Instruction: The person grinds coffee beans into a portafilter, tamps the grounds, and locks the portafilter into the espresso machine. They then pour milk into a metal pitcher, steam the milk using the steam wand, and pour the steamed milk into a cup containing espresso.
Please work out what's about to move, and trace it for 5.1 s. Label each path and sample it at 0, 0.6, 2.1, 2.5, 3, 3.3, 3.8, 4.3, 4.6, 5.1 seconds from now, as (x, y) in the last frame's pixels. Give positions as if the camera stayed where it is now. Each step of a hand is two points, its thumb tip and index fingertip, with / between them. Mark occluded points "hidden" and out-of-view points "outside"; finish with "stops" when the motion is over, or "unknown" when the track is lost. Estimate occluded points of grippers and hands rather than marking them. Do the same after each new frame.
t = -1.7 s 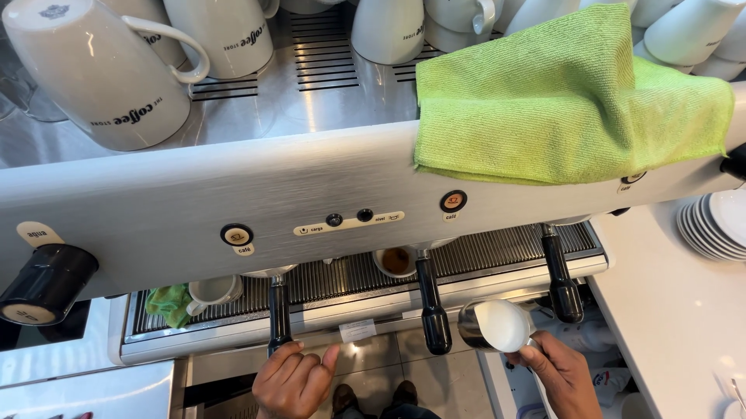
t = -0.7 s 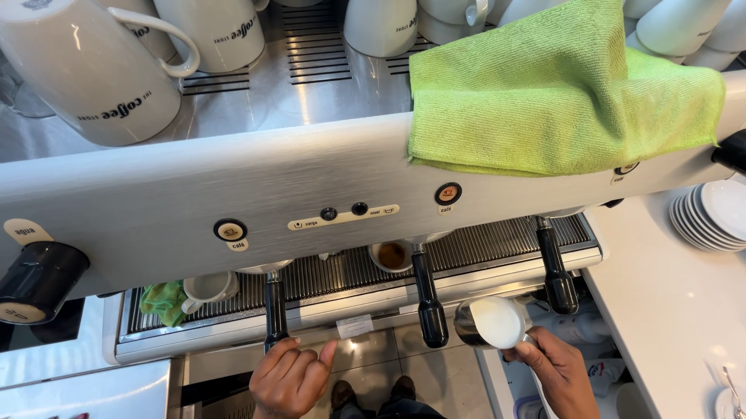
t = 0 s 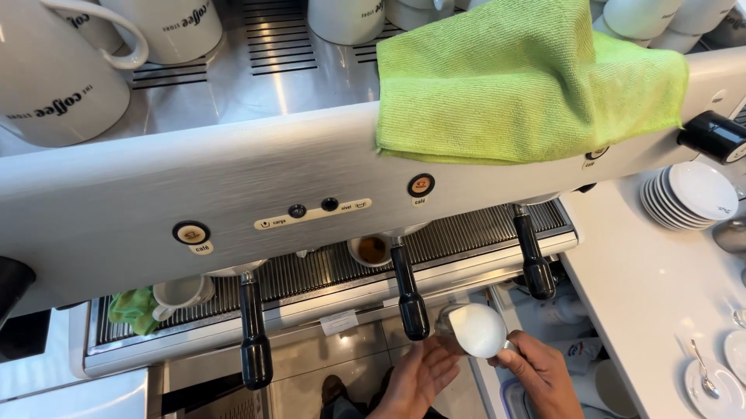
metal milk pitcher: (471, 331) (463, 350) outside outside outside outside (533, 374) (517, 323) (506, 322) (505, 326)
left hand: (417, 341)/(442, 342) (420, 338)/(448, 337) outside/(305, 378) outside outside outside/(193, 386) (300, 357)/(295, 340) (380, 218)/(395, 188) (402, 222)/(417, 183) (398, 223)/(418, 185)
right hand: (501, 348)/(500, 358) (492, 370)/(489, 379) outside outside outside outside (578, 408)/(574, 401) (560, 339)/(545, 341) (545, 338)/(533, 336) (541, 346)/(526, 345)

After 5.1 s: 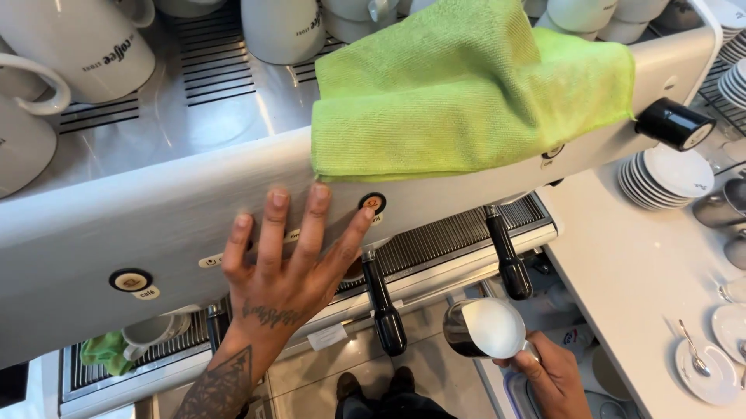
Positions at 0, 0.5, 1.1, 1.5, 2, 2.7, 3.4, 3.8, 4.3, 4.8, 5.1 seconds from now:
metal milk pitcher: (485, 328) (477, 329) (477, 329) (481, 329) (487, 332) (483, 335) (484, 356) (484, 384) (471, 372) (482, 342) (480, 339)
left hand: (352, 242)/(365, 204) (346, 245)/(356, 205) (331, 265)/(344, 229) (360, 296)/(310, 269) (362, 286)/(317, 268) (360, 295)/(312, 268) (354, 289)/(310, 258) (357, 290)/(316, 260) (352, 292)/(310, 263) (352, 288)/(317, 256) (352, 288)/(314, 261)
right hand: (521, 347)/(508, 346) (513, 343)/(499, 340) (512, 348)/(501, 344) (517, 349)/(505, 342) (524, 353)/(512, 349) (518, 359)/(507, 355) (518, 384)/(507, 376) outside/(505, 418) (501, 410)/(491, 404) (516, 368)/(504, 370) (513, 363)/(503, 354)

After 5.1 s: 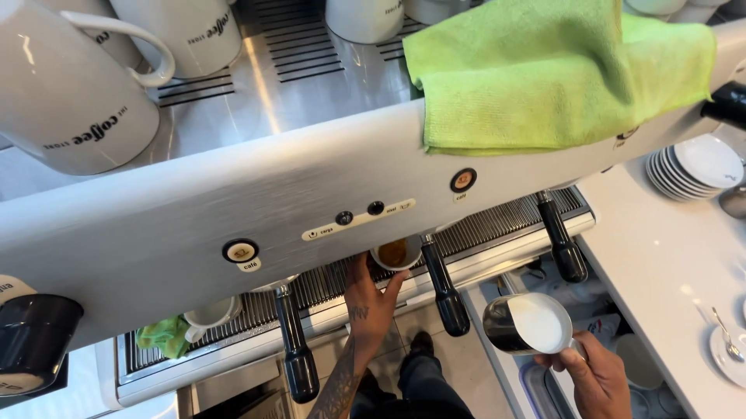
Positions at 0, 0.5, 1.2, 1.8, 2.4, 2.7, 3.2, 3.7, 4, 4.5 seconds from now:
right hand: (568, 346)/(553, 338) (569, 345)/(553, 339) (569, 347)/(554, 340) (569, 345)/(553, 342) (566, 342)/(549, 335) (561, 341)/(545, 338) (556, 336)/(539, 330) (556, 334)/(545, 332) (557, 335)/(546, 333) (562, 335)/(547, 329)

